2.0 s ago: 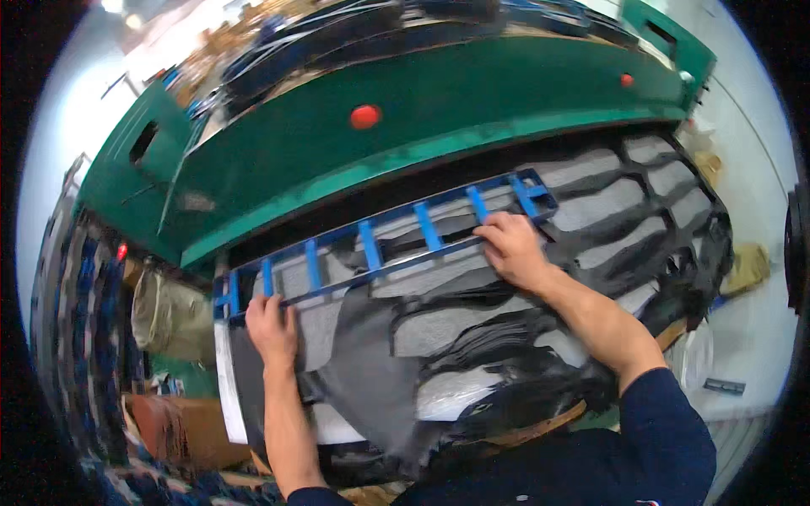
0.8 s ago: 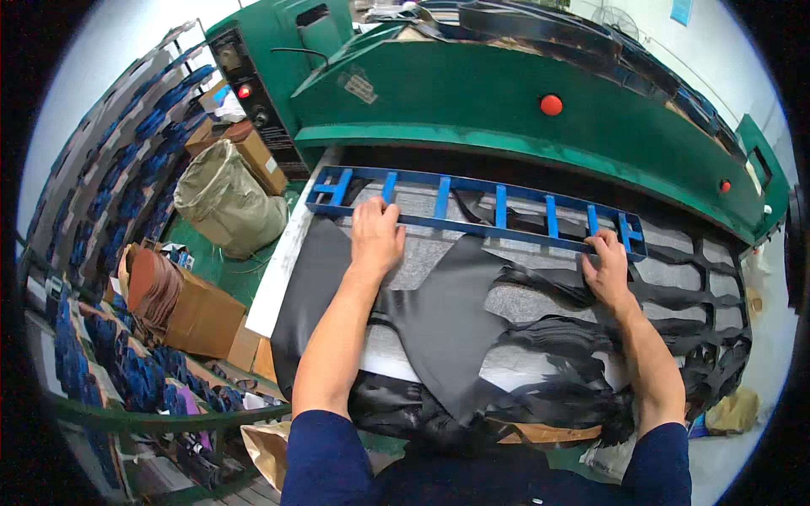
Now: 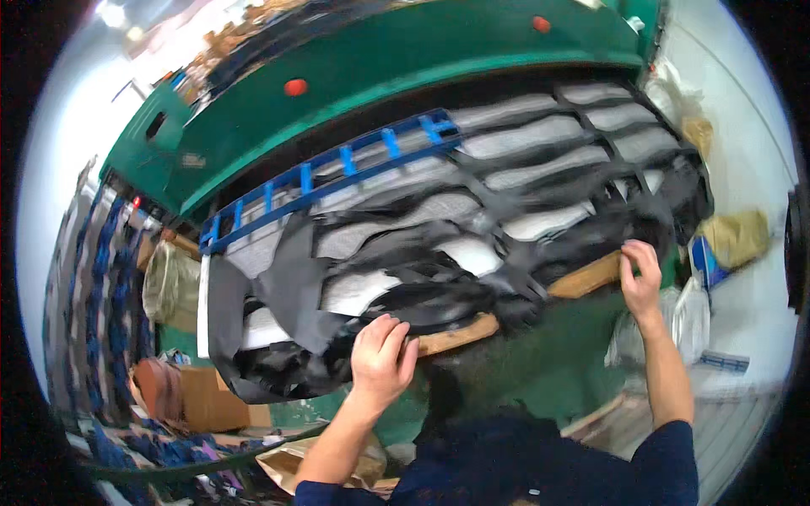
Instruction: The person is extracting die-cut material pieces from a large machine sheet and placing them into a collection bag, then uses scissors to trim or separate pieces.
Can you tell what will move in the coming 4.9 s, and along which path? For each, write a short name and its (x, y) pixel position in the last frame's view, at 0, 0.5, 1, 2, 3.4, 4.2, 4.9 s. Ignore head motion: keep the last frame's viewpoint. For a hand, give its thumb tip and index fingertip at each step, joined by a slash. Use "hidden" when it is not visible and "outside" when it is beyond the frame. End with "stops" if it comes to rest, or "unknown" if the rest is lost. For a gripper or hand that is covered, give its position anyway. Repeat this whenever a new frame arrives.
sliding press table with black cut sheet: (462, 221) (475, 215) (458, 211) (450, 207) (459, 165) (459, 165) (433, 168)
left hand: (413, 342)/(405, 327) (405, 336)/(402, 335) (407, 327)/(402, 330) (420, 295)/(412, 301) (324, 147)/(316, 150) (351, 156)/(340, 157) (426, 252)/(415, 257)
right hand: (626, 257)/(626, 250) (610, 255)/(610, 252) (607, 253)/(605, 243) (606, 224)/(611, 229) (587, 69)/(587, 78) (570, 86)/(574, 97) (533, 219)/(539, 217)

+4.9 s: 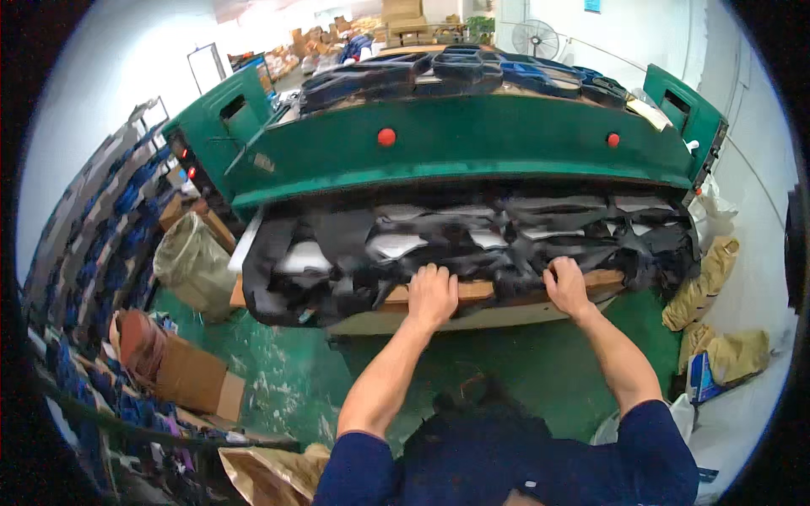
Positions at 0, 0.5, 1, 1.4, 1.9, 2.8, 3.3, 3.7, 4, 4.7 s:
blue ladder-shaped cutting die: (389, 195) (389, 195) (389, 195) (389, 195) (389, 195) (377, 200) (369, 190) (405, 190) (482, 196) (532, 271)
sliding press table with black cut sheet: (475, 215) (475, 221) (485, 239) (487, 262) (496, 286) stops
left hand: (455, 277)/(445, 279) (450, 285)/(441, 284) (456, 330)/(446, 330) (462, 354)/(450, 354) (325, 251)/(325, 238) (315, 219)/(314, 218) (300, 219)/(299, 218) (310, 232)/(303, 230) (377, 235)/(369, 230) (494, 236)/(494, 226)
right hand: (547, 273)/(553, 271) (550, 276)/(553, 276) (564, 317)/(568, 317) (576, 328)/(578, 326) (453, 224)/(457, 219) (455, 204)/(456, 196) (458, 186)/(463, 169) (466, 196)/(479, 177) (545, 206)/(551, 189) (565, 257)/(572, 244)

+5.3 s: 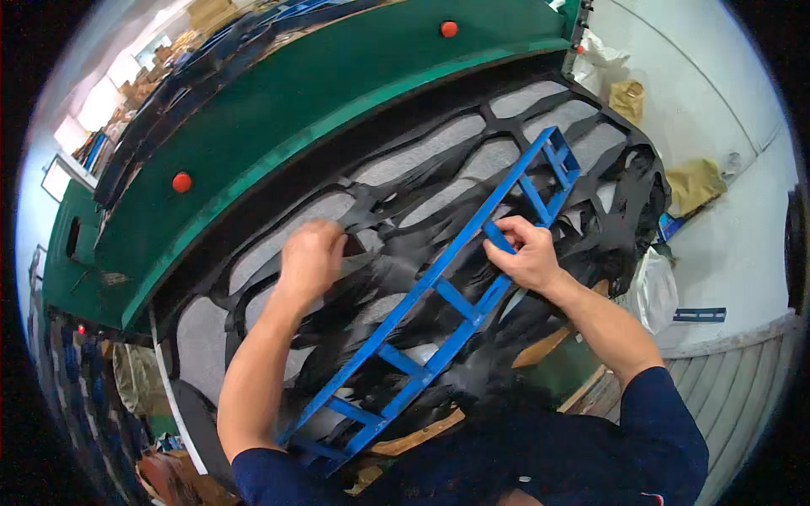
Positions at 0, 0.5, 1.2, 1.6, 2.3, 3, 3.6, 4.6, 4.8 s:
blue ladder-shaped cutting die: (451, 293) (447, 307) (468, 233) (515, 121) (477, 133) (472, 139) (497, 121) stops
left hand: (341, 240)/(336, 240) (210, 328)/(198, 318) (390, 383)/(385, 376) (466, 193)/(464, 187) (466, 168)/(461, 159) (456, 161)/(449, 155) (458, 155)/(445, 147) (445, 163)/(439, 154) (449, 150)/(441, 136)
right hand: (489, 243)/(496, 230) (483, 242)/(488, 230) (496, 186)/(502, 170) (539, 103)/(540, 101) (527, 104)/(531, 100) stops

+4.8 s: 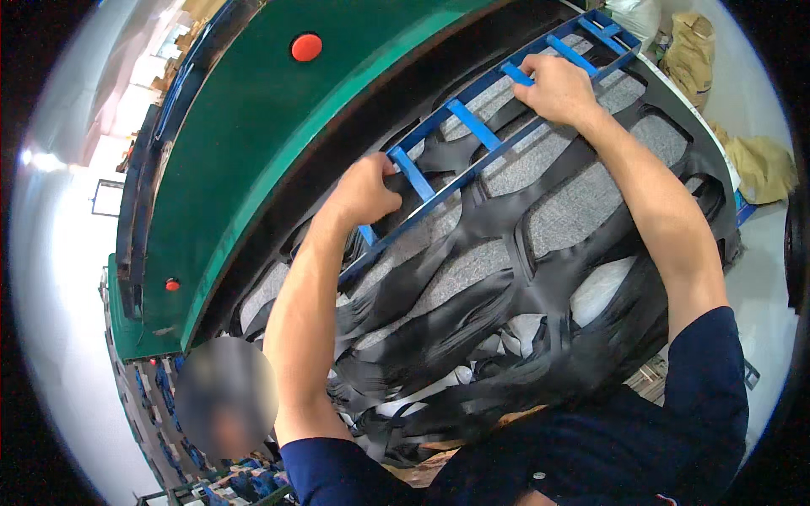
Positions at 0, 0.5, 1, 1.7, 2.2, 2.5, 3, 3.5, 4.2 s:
left hand: (390, 197)/(385, 171) (381, 190)/(387, 162) (361, 276)/(344, 216) (372, 268)/(352, 211) (383, 267)/(352, 213) (369, 260)/(350, 215) (366, 259)/(353, 235) (366, 263)/(361, 242) (365, 264)/(364, 245)

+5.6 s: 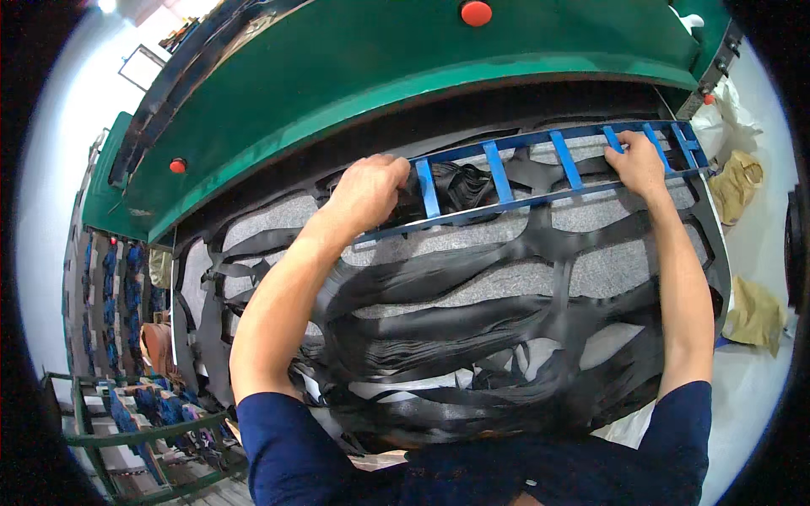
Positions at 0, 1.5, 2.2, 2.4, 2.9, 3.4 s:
blue ladder-shaped cutting die: (525, 168) (533, 164) (530, 157) (530, 157) (520, 149) (514, 145)
left hand: (391, 189)/(396, 180) (369, 209)/(362, 188) (344, 249)/(325, 217) (355, 251)/(337, 221) (360, 230)/(335, 194) (306, 233)/(284, 194)
right hand: (609, 149)/(616, 143) (599, 151)/(608, 144) (603, 149)/(609, 142) (600, 147)/(607, 142) (607, 136)/(614, 137) (605, 122)/(619, 113)

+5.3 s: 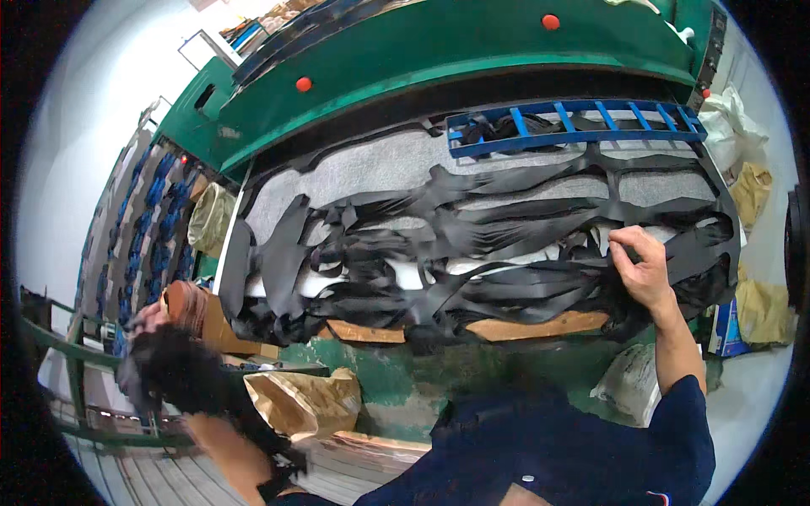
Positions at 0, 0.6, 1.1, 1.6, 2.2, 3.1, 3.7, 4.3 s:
sliding press table with black cut sheet: (449, 228) (439, 223) (436, 225) (471, 198) (451, 202) (400, 194) stops
bundle of black scrap strips: (184, 373) (355, 228) (367, 322) (371, 296) (373, 282) (309, 240) (317, 184) (317, 250)
left hand: (173, 302)/(170, 306) (330, 223)/(332, 223) (359, 315)/(349, 305) (378, 260)/(366, 257) (363, 269)/(357, 260) (286, 213)/(292, 207) (286, 160)/(290, 153) (291, 241)/(293, 228)
right hand: (614, 245)/(613, 236) (553, 321)/(550, 313) (558, 297)/(559, 302) (556, 301)/(557, 302) (552, 293)/(553, 295) (613, 170)/(613, 162) (615, 88)/(617, 94) (722, 256)/(724, 252)

